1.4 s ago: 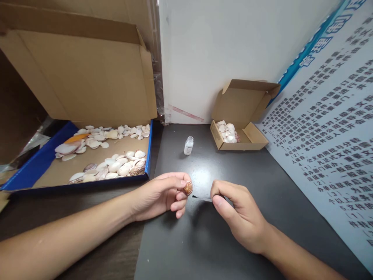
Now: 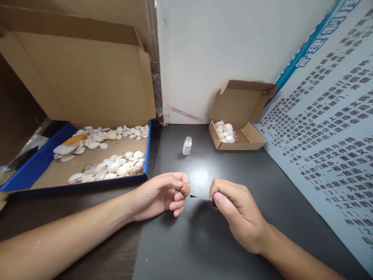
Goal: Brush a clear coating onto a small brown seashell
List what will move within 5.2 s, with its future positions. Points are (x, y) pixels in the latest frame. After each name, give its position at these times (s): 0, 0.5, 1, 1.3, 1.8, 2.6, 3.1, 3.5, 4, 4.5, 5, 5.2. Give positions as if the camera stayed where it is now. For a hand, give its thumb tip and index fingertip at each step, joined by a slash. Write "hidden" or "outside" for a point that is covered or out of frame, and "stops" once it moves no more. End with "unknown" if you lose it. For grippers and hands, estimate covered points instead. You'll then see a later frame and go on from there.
right hand: (213, 194)/(223, 212) (214, 195)/(222, 212) (212, 194)/(217, 210) (211, 194)/(215, 209) (212, 194)/(221, 212) (214, 192)/(222, 211) (211, 197)/(216, 212) (212, 194)/(220, 211) (212, 193)/(223, 211) (211, 196)/(219, 213) (211, 197)/(222, 214) (212, 199)/(218, 215)

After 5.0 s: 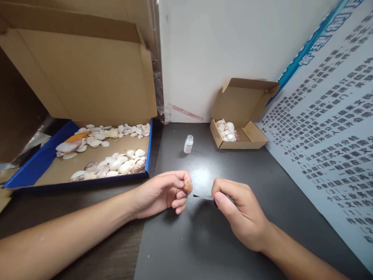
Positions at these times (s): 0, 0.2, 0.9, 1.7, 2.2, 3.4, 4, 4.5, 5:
right hand: (213, 194)/(223, 211) (214, 196)/(220, 213) (214, 197)/(222, 213) (211, 199)/(217, 213) (213, 198)/(223, 214) (212, 197)/(222, 213) (211, 199)/(220, 215) (211, 201)/(217, 214) (210, 199)/(212, 211)

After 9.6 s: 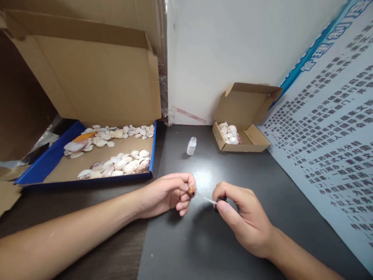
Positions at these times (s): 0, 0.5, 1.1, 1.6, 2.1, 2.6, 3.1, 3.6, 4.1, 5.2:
right hand: (214, 203)/(222, 215) (215, 201)/(226, 216) (212, 202)/(216, 212) (213, 198)/(219, 221) (215, 200)/(226, 224) (213, 202)/(231, 218) (213, 206)/(227, 222) (214, 208)/(230, 226) (214, 207)/(228, 225) (213, 206)/(232, 223)

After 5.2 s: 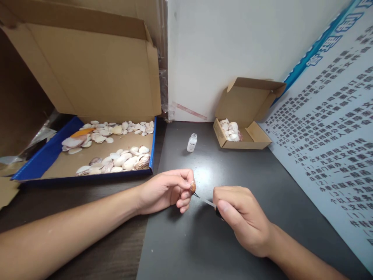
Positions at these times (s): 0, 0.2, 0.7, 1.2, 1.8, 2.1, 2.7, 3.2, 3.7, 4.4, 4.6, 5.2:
right hand: (215, 202)/(233, 220) (215, 202)/(231, 221) (214, 201)/(234, 218) (211, 206)/(226, 220) (212, 204)/(223, 220) (211, 203)/(231, 218) (214, 204)/(229, 221) (217, 206)/(229, 224) (215, 206)/(228, 224) (217, 201)/(234, 219) (218, 200)/(235, 219) (215, 198)/(236, 217)

